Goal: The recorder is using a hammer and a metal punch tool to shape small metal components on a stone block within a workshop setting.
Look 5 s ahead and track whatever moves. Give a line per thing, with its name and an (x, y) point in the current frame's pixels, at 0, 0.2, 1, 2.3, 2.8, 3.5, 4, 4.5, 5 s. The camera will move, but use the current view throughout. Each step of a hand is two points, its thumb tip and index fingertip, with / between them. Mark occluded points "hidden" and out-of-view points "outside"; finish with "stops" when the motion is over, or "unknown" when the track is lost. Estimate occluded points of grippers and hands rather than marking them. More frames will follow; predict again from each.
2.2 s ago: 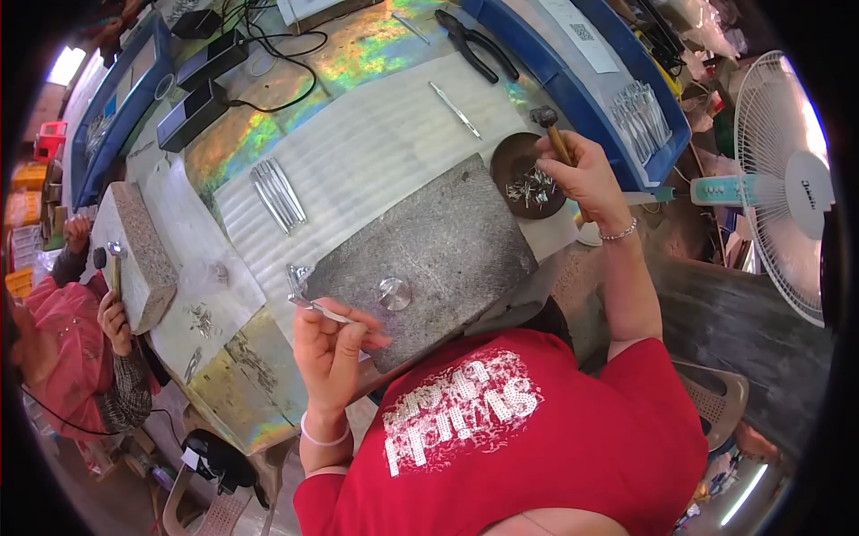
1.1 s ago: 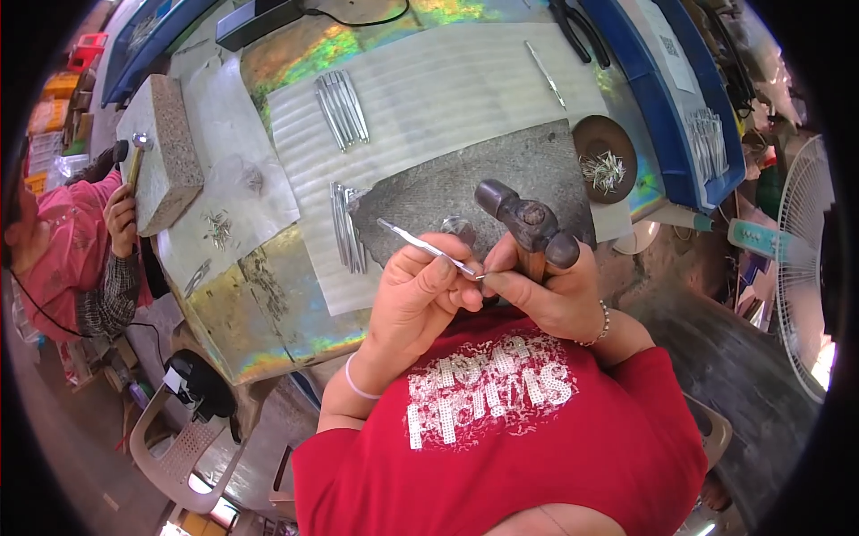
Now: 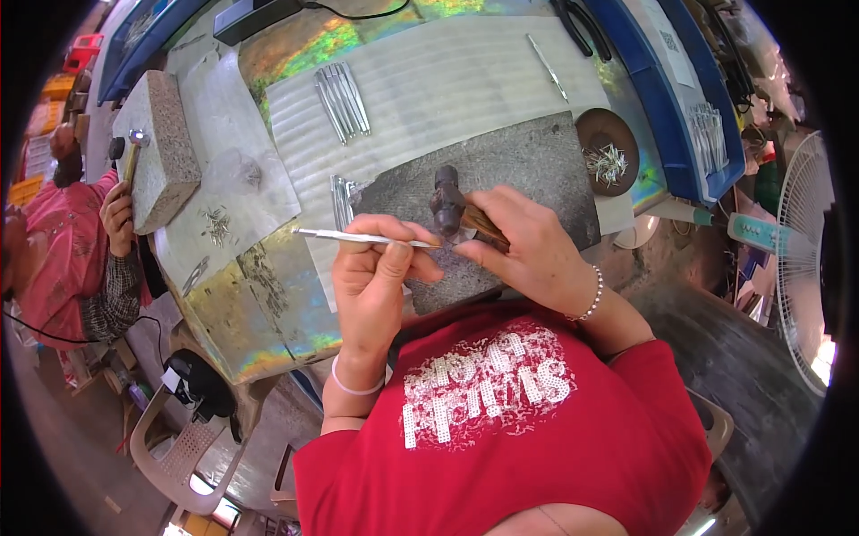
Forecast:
ball-peen hammer with wooden handle: (472, 218) (507, 207) (521, 203) (544, 320) (537, 320) (654, 267) (531, 176) stops
slim silver compass leg: (365, 239) (392, 236) (416, 254) (481, 252) (477, 248) (393, 241) (347, 208) (397, 252) (479, 231)
silver compass leg with thumbscrew: (548, 67) (548, 67) (548, 67) (548, 67) (548, 67) (548, 67) (548, 67) (545, 64) (552, 269)
left hand: (400, 243)/(403, 234) (435, 241)/(438, 234) (447, 242)/(450, 236) (452, 248)/(470, 237) (450, 247)/(468, 238) (450, 258)/(455, 252) (380, 226)/(394, 200) (407, 252)/(411, 219) (472, 261)/(484, 227)
right hand: (474, 248)/(471, 202) (502, 227)/(499, 191) (513, 235)/(510, 193) (580, 334)/(570, 292) (580, 331)/(561, 293) (622, 299)/(634, 238) (563, 192)/(552, 153) (540, 54)/(549, 55) (545, 254)/(529, 237)

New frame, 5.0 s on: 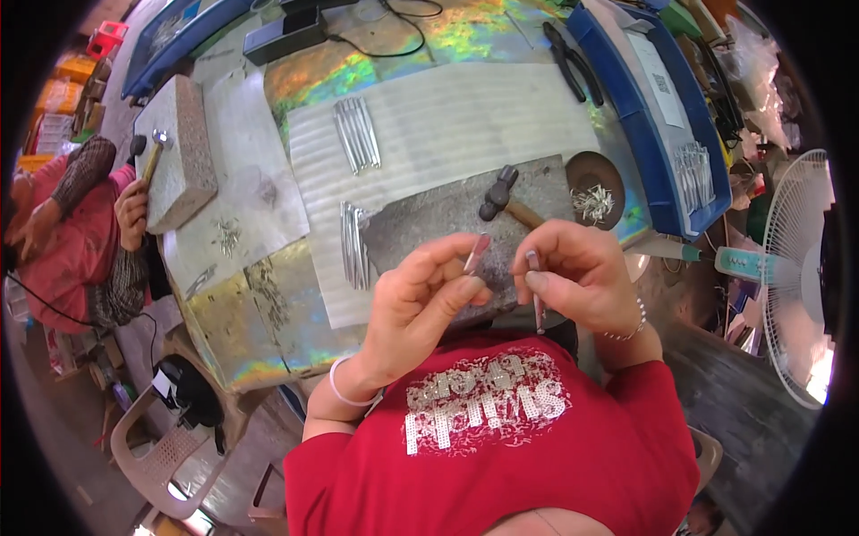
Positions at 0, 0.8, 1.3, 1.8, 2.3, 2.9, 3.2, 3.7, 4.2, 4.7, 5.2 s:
ball-peen hammer with wooden handle: (523, 214) (523, 214) (523, 214) (523, 214) (523, 214) (523, 214) (523, 214) (523, 214) (526, 217) (534, 246) (534, 250)
slim silver compass leg: (475, 257) (494, 292) (478, 320) (485, 310) (492, 329) (487, 314) (393, 267) (381, 261) (391, 259) (401, 255) (406, 254)
silver compass leg with thumbscrew: (537, 292) (503, 291) (485, 314) (495, 308) (504, 325) (496, 312) (578, 125) (540, 104) stops
left hand: (468, 283)/(480, 254) (480, 312)/(478, 298) (492, 294)/(486, 297) (498, 279)/(485, 286) (513, 307)/(495, 308) (495, 308)/(488, 298) (419, 283)/(401, 262) (407, 264)/(388, 252) (427, 268)/(424, 255) (433, 259)/(430, 248) (434, 256)/(431, 247)
right hand: (531, 279)/(518, 264) (488, 307)/(492, 286) (496, 271)/(504, 274) (490, 236)/(508, 253) (508, 256)/(517, 272) (505, 243)/(509, 262) (564, 84)/(563, 100) (536, 91)/(543, 81) (543, 248)/(541, 212) (538, 268)/(536, 237) (538, 283)/(529, 247)

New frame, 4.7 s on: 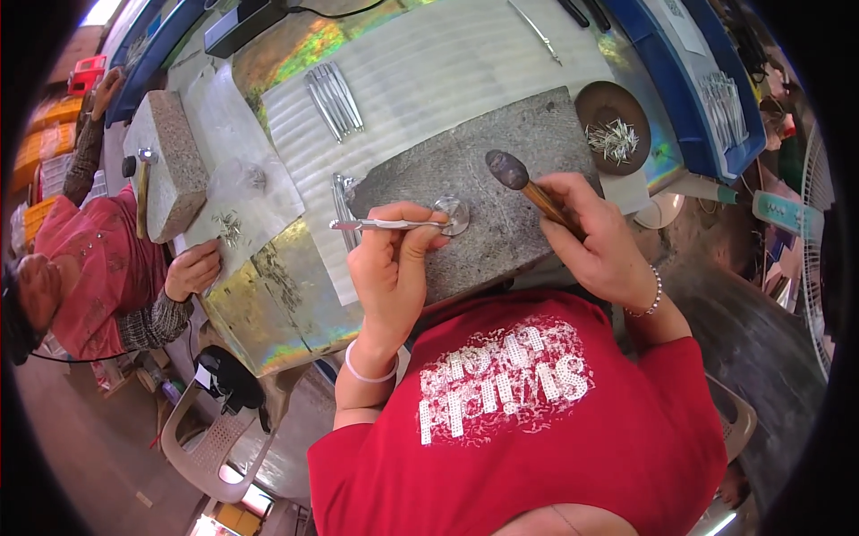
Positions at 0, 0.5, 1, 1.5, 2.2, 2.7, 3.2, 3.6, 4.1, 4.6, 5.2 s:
ball-peen hammer with wooden handle: (540, 200) (536, 207) (460, 317) (471, 295) (477, 324) (611, 350) (513, 177) (510, 184) stops
slim silver compass leg: (389, 225) (394, 223) (469, 249) (481, 242) (473, 237) (470, 238) (349, 225) (367, 210) (412, 233) (491, 233) (499, 235)
silver compass leg with thumbscrew: (536, 31) (536, 31) (536, 31) (536, 31) (536, 31) (536, 31) (536, 31) (536, 31) (553, 41) (510, 238) (506, 234)
left hand: (427, 225)/(422, 213) (426, 221)/(422, 211) (470, 261)/(466, 228) (456, 243)/(461, 228) (452, 239)/(460, 226) (450, 236)/(456, 226) (367, 234)/(385, 212) (381, 214)/(408, 205) (419, 237)/(431, 208) (476, 256)/(478, 234) (481, 266)/(477, 248)
right hand: (552, 222)/(545, 186) (550, 242)/(536, 199) (486, 310)/(473, 275) (575, 297)/(563, 248) (587, 316)/(550, 273) (623, 310)/(621, 249) (565, 207)/(542, 162) (572, 105)/(568, 77) (546, 35)/(541, 25) (504, 236)/(503, 229) (480, 260)/(482, 238)

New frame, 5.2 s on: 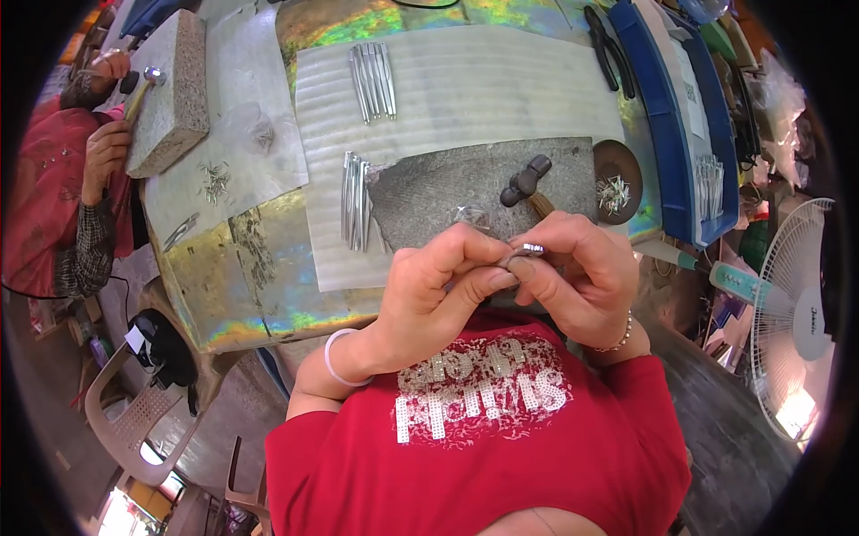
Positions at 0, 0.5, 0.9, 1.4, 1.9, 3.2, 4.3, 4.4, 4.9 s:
slim silver compass leg: (526, 249) (527, 261) (525, 262) (508, 296) (536, 326) (514, 317) (539, 284) stops
silver compass leg with thumbscrew: (537, 249) (539, 258) (531, 263) (514, 297) (543, 327) (525, 314) hidden hidden (543, 278)
left hand: (503, 275)/(503, 257) (507, 280)/(505, 266) (512, 295)/(506, 284) (527, 285)/(506, 271) (561, 326)/(535, 310) (541, 302)/(512, 307) (549, 278)/(534, 276) (549, 276)/(533, 275) (542, 263)/(531, 269)
right hand: (516, 267)/(522, 247) (518, 274)/(527, 255) (515, 276)/(527, 267) (523, 217)/(530, 236) (571, 254)/(570, 269) (555, 241)/(548, 258) unknown

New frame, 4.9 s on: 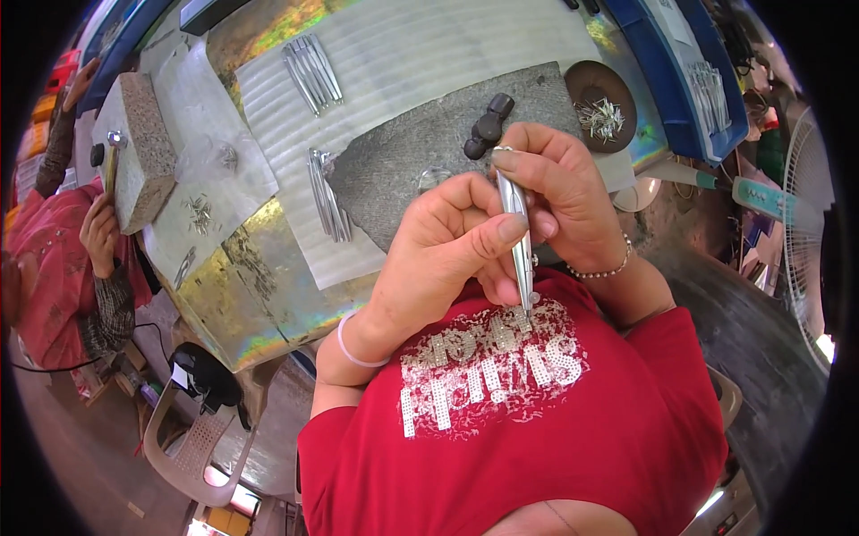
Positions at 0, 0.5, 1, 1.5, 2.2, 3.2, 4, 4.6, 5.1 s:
ball-peen hammer with wooden handle: (491, 130) (491, 130) (491, 130) (491, 130) (491, 130) (524, 155) (531, 184) (477, 231) (550, 244)
slim silver compass leg: (515, 233) (510, 225) (502, 215) (511, 207) (513, 209) (373, 215) (379, 209) (425, 212) (469, 216)
silver compass leg with thumbscrew: (525, 232) (519, 222) (513, 213) (522, 204) (525, 206) (517, 15) stops
left hand: (515, 217)/(507, 225) (500, 206)/(502, 212) (485, 187)/(497, 195) (500, 188)/(500, 197) (522, 210)/(507, 202) (417, 219)/(409, 209) (415, 201)/(411, 195) (443, 227)/(453, 198) (437, 218)/(449, 200)
right hand: (506, 149)/(516, 170) (485, 147)/(500, 168) (478, 135)/(491, 156) (497, 123)/(509, 144) (511, 118)/(510, 136) (547, 186)/(539, 127) (543, 213)/(539, 172) (490, 271)/(485, 234) (582, 298)/(576, 234)

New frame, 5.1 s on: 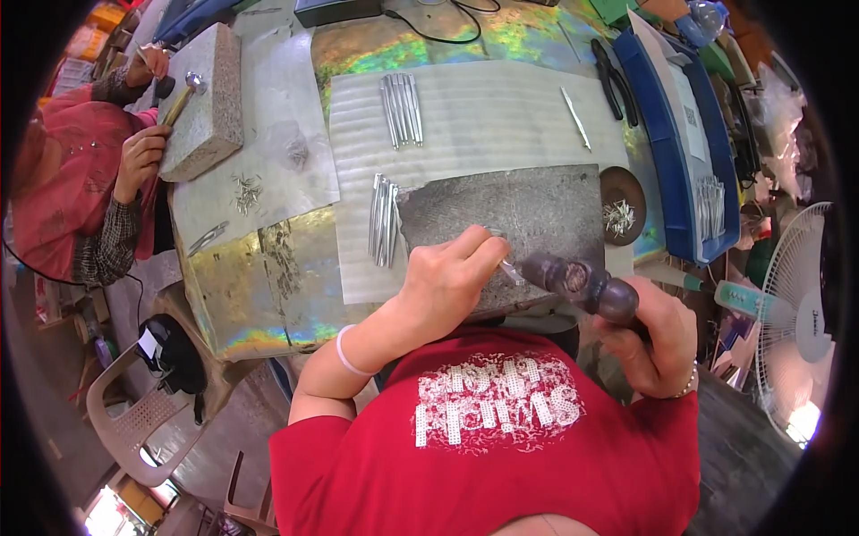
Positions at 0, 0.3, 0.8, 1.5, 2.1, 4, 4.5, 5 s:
ball-peen hammer with wooden handle: (588, 291) (589, 308) (728, 470) (561, 214) (571, 216) (571, 216) (563, 213) (560, 218)
slim silver compass leg: (509, 271) (507, 270) (512, 272) (448, 243) (508, 261) (388, 107) stops
left hand: (480, 266)/(498, 253) (481, 263)/(498, 253) (476, 262)/(501, 254) (473, 261)/(480, 246) (478, 283)/(482, 268) (405, 94)/(388, 81) unknown
right hand: (596, 339)/(608, 285) (602, 342)/(603, 292) (623, 358)/(620, 315) (565, 255)/(571, 218) (533, 252)/(535, 242) (556, 278)/(556, 267) (566, 238)/(574, 203) (571, 245)/(568, 208)

